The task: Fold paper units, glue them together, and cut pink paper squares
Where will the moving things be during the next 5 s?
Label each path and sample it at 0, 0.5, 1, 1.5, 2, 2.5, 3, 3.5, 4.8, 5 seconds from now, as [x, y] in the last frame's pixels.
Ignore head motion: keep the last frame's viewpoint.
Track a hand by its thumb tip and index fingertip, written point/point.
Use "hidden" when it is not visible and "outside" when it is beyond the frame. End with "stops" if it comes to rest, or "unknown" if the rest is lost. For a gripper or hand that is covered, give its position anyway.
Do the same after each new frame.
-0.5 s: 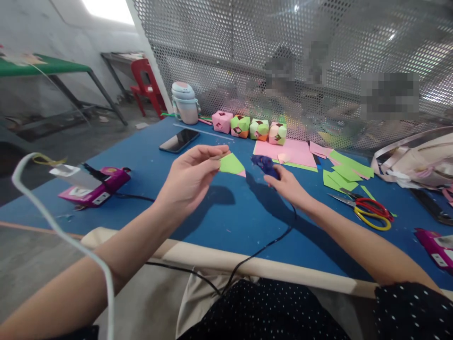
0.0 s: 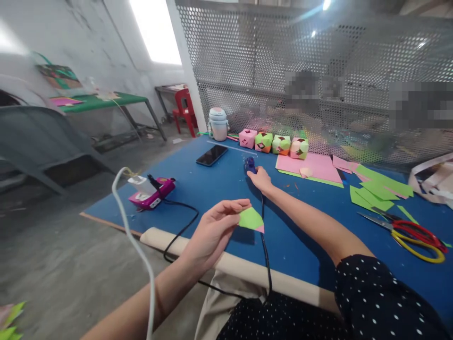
blue hot glue gun: [250, 165] [262, 171] [262, 169] [262, 166] [251, 160] [250, 165] stops
green folded paper unit: [251, 219] [248, 207] [262, 231] [282, 275] [220, 214] [241, 195] [297, 181] [306, 181] [322, 175] [321, 175]
left hand: [245, 216]/[240, 211] [242, 206]/[238, 200] [255, 228]/[252, 220] [274, 263]/[276, 234] [214, 209]/[210, 188] [236, 190]/[236, 180] [295, 175]/[296, 166] [301, 176]/[300, 167] [305, 176]/[310, 168] [305, 177]/[309, 168]
right hand: [248, 171]/[252, 172] [266, 217]/[268, 213] [259, 173]/[266, 174] [261, 169]/[263, 169] [242, 167]/[249, 167] [244, 170]/[254, 171] [305, 170]/[301, 178] [313, 176]/[313, 173] [328, 173]/[328, 168] [327, 173]/[327, 168]

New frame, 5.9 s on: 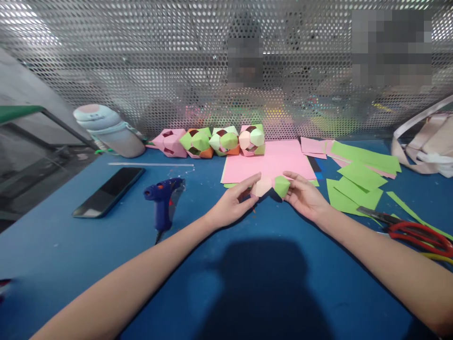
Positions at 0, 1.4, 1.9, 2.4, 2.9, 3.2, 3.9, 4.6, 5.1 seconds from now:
green folded paper unit: [281, 186] [272, 191] [271, 191] [270, 191] [273, 189] [271, 190] [273, 194] [266, 190] [256, 189]
pale pink folded paper unit: [263, 186] [249, 179] [252, 185] [255, 188] [258, 191] [258, 195] [258, 195] [252, 192] hidden
left hand: [259, 199]/[262, 176] [252, 184]/[252, 172] [257, 191]/[254, 174] [260, 195]/[258, 178] [262, 199]/[257, 178] [263, 201]/[262, 185] [260, 203]/[256, 186] [252, 196]/[257, 183] [249, 194]/[253, 182]
right hand: [286, 182]/[286, 173] [275, 194]/[271, 181] [272, 198]/[270, 183] [274, 198]/[268, 180] [275, 194]/[273, 178] [274, 195]/[271, 181] [274, 206]/[272, 183] [270, 204]/[269, 181] [273, 199]/[268, 183]

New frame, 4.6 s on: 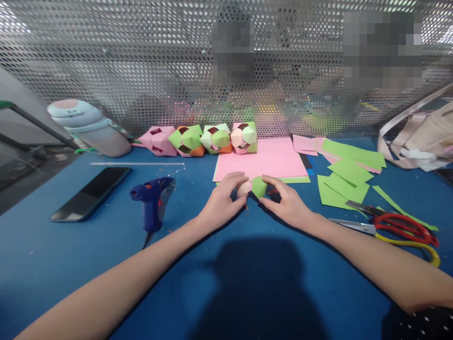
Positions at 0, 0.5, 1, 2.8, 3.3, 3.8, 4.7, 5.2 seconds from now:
green folded paper unit: [258, 187] [248, 187] stops
pale pink folded paper unit: [244, 189] hidden hidden [234, 183] stops
green paper square: [350, 172] [350, 172] [353, 181] [297, 229] stops
stack of small pink paper squares: [305, 144] [305, 144] [305, 144] hidden [306, 136] [304, 140] [347, 150] [356, 150]
left hand: [244, 194]/[250, 180] [242, 191]/[245, 179] [250, 200]/[257, 190] [276, 211]/[278, 205] stops
right hand: [262, 200]/[261, 178] [266, 195]/[260, 180] [346, 187]/[336, 174] unknown

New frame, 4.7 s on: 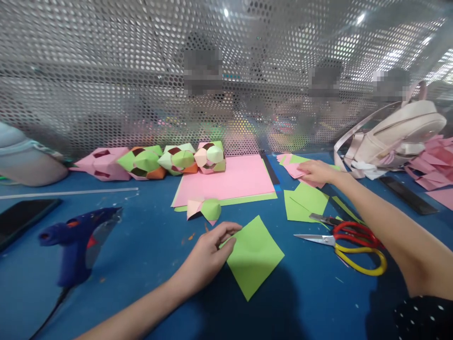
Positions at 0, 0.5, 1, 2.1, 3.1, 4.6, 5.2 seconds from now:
green paper square: [253, 257] [254, 256] [255, 256] [254, 255] [254, 256] [258, 253] [268, 258]
stack of small pink paper squares: [295, 169] [281, 169] stops
long green and pink paper strips: [311, 164] [318, 169] [318, 169] [314, 173] [307, 177] [301, 179] [301, 179]
left hand: [235, 237]/[241, 230] [237, 236]/[242, 230] [236, 237]/[241, 231] [237, 237]/[242, 231] [236, 237]/[241, 232] [237, 243]/[243, 236] [217, 220]/[216, 202]
right hand: [301, 174]/[299, 170] [318, 163]/[322, 166] [318, 160]/[322, 163] [316, 155]/[318, 164] [313, 172]/[315, 174] [269, 231]/[263, 217] [276, 236]/[269, 229]

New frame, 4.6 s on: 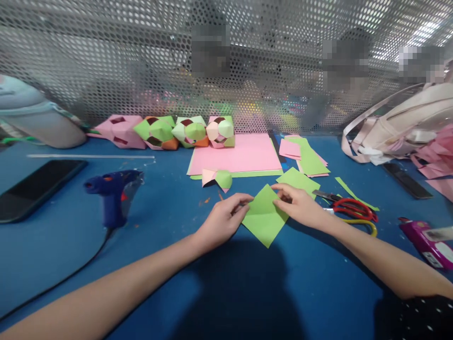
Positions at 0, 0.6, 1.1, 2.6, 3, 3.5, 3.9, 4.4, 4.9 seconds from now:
green folded paper unit: [224, 179] [226, 181] [212, 171] [186, 169] stops
green paper square: [266, 215] [273, 220] [303, 164] [254, 215] [253, 223] [250, 226] [251, 223] [254, 223] [249, 228]
left hand: [248, 205]/[253, 201] [229, 187]/[228, 172] [215, 177]/[216, 164] [238, 206]/[246, 197] [229, 208]/[239, 204] [229, 208]/[236, 212] [228, 207]/[235, 212] [230, 208]/[236, 209] [229, 208]/[234, 213]
right hand: [276, 199]/[270, 188] [282, 203]/[275, 199] [318, 163]/[314, 160] [263, 203]/[263, 201] [269, 216]/[259, 217] [263, 229]/[247, 223] [268, 229]/[249, 225] [271, 217]/[254, 209] [267, 229]/[252, 222]

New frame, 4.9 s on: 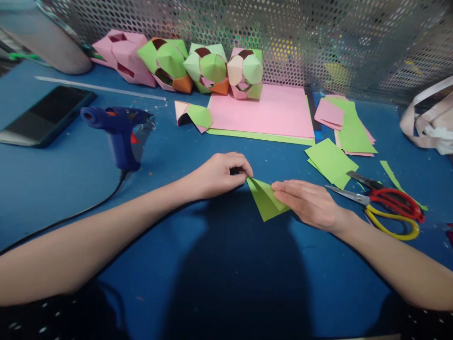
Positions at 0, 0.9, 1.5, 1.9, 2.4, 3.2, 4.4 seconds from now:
green paper square: [268, 199] [269, 197] [267, 202] [265, 202] [264, 202] [263, 202] [257, 188]
left hand: [247, 173]/[251, 179] [249, 172]/[254, 176] [252, 176]/[253, 181] [250, 179]/[253, 183] [251, 182]/[253, 185] [250, 180]/[253, 184] [283, 257]/[284, 204]
right hand: [288, 204]/[275, 195] [290, 198]/[275, 183] [285, 206]/[267, 199] [281, 218]/[268, 210] [280, 223]/[268, 214] [279, 226]/[267, 216] [274, 237]/[277, 227]

